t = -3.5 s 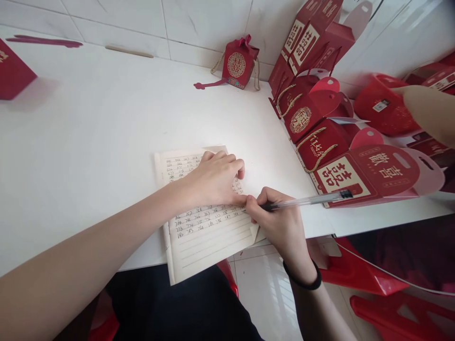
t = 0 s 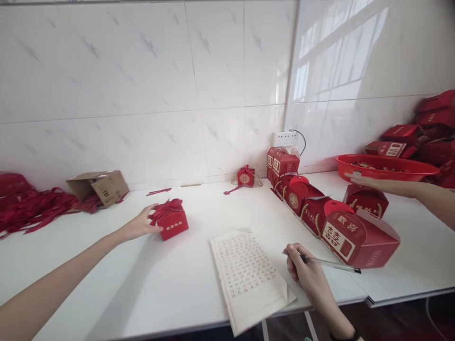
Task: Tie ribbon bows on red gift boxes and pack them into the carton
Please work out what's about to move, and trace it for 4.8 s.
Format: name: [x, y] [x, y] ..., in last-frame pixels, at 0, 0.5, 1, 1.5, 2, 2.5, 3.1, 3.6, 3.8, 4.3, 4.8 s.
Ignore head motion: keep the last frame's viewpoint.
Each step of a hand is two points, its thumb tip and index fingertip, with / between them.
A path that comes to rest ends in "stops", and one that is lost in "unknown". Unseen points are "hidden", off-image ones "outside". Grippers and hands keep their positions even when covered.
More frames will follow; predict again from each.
red gift box with ribbon bow: [171, 220] [183, 285] [192, 297] [192, 308] [192, 311] [191, 313] [190, 311] [191, 312] [194, 309] [195, 304] [195, 307]
clear pen with black grip: [323, 262] [292, 268] [282, 272] [264, 282] stops
left hand: [163, 227]/[159, 204] [154, 252]/[156, 229] [169, 296]/[183, 265] [178, 275]/[180, 284] [187, 293]/[184, 293] [186, 291]/[183, 297] [184, 286]/[182, 296] [186, 290]/[181, 301] [188, 290]/[184, 299] stops
right hand: [285, 244]/[286, 257] [283, 249]/[276, 234] [263, 255]/[259, 244] [206, 249]/[196, 253] [201, 274]/[206, 282] [203, 266]/[209, 281] [211, 310]/[223, 335] [218, 323]/outside [223, 333]/outside outside outside

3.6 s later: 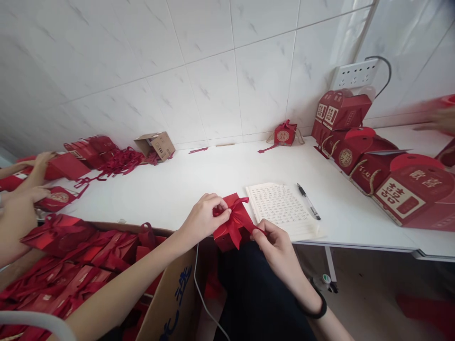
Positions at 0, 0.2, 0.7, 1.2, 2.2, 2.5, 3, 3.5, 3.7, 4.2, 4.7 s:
left hand: [229, 210]/[226, 215] [230, 210]/[227, 214] [229, 210]/[228, 214] [230, 210]/[228, 214] [235, 210]/[229, 208] [237, 209]/[232, 208] [237, 210]/[235, 207] stops
right hand: [254, 229]/[263, 243] [258, 233]/[260, 252] [225, 238]/[227, 257] [199, 271]/[210, 291] [235, 198]/[234, 193] [230, 196]/[229, 193] [231, 190]/[234, 196] [234, 192]/[236, 194] [233, 194]/[235, 195] [244, 202]/[238, 199] [243, 193]/[247, 201]

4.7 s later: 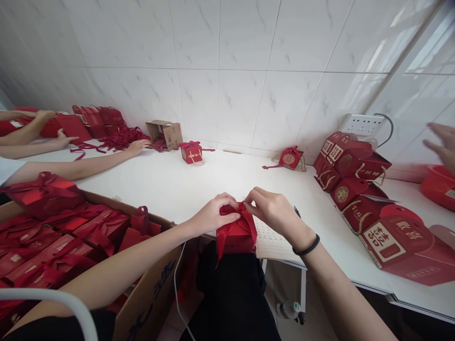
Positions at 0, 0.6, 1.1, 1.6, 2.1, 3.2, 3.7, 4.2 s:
left hand: [240, 216]/[238, 213] [240, 216]/[240, 212] [241, 216]/[237, 215] [239, 214]/[235, 217] [228, 203]/[223, 205] [225, 206]/[215, 219] stops
right hand: [249, 201]/[251, 210] [249, 204]/[246, 201] [254, 216]/[263, 230] [246, 240]/[256, 263] [255, 191]/[261, 221] [257, 209]/[260, 222] [255, 211]/[264, 220] [258, 212]/[265, 224]

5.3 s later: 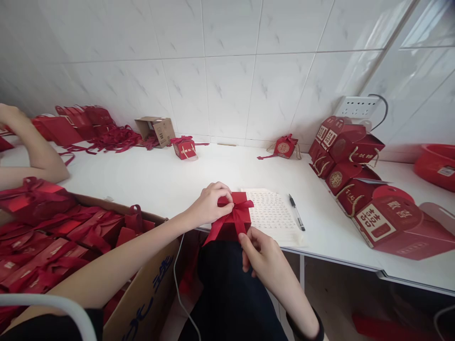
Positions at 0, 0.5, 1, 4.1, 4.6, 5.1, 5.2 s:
red gift box with ribbon bow: [232, 217] [231, 214] [230, 214] outside hidden hidden hidden
clear pen with black grip: [296, 212] [296, 212] [296, 212] hidden hidden [325, 196] [325, 199]
left hand: [232, 204]/[230, 207] [218, 186]/[216, 189] [220, 191]/[210, 205] outside unknown
right hand: [239, 232]/[246, 250] [261, 192]/[263, 223] [241, 184]/[251, 208] unknown

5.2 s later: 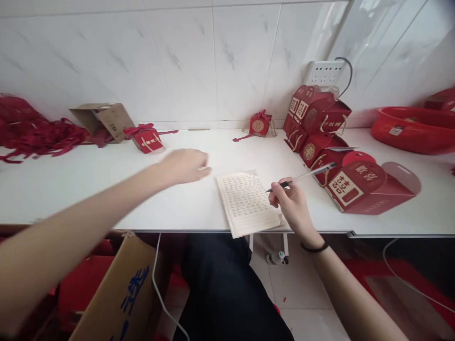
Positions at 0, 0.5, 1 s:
clear pen with black grip: [301, 177] [318, 202] [316, 200]
left hand: [208, 172]/[199, 169] [250, 183]/[249, 178] [249, 191]/[253, 183]
right hand: [272, 182]/[277, 188] [285, 192]/[295, 201] [285, 196]/[294, 208]

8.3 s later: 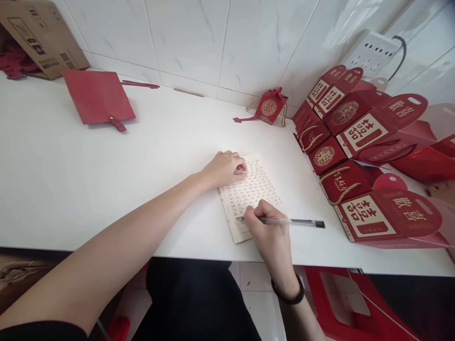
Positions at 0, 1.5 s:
left hand: [245, 175]/[243, 174] [152, 90]/[142, 68]

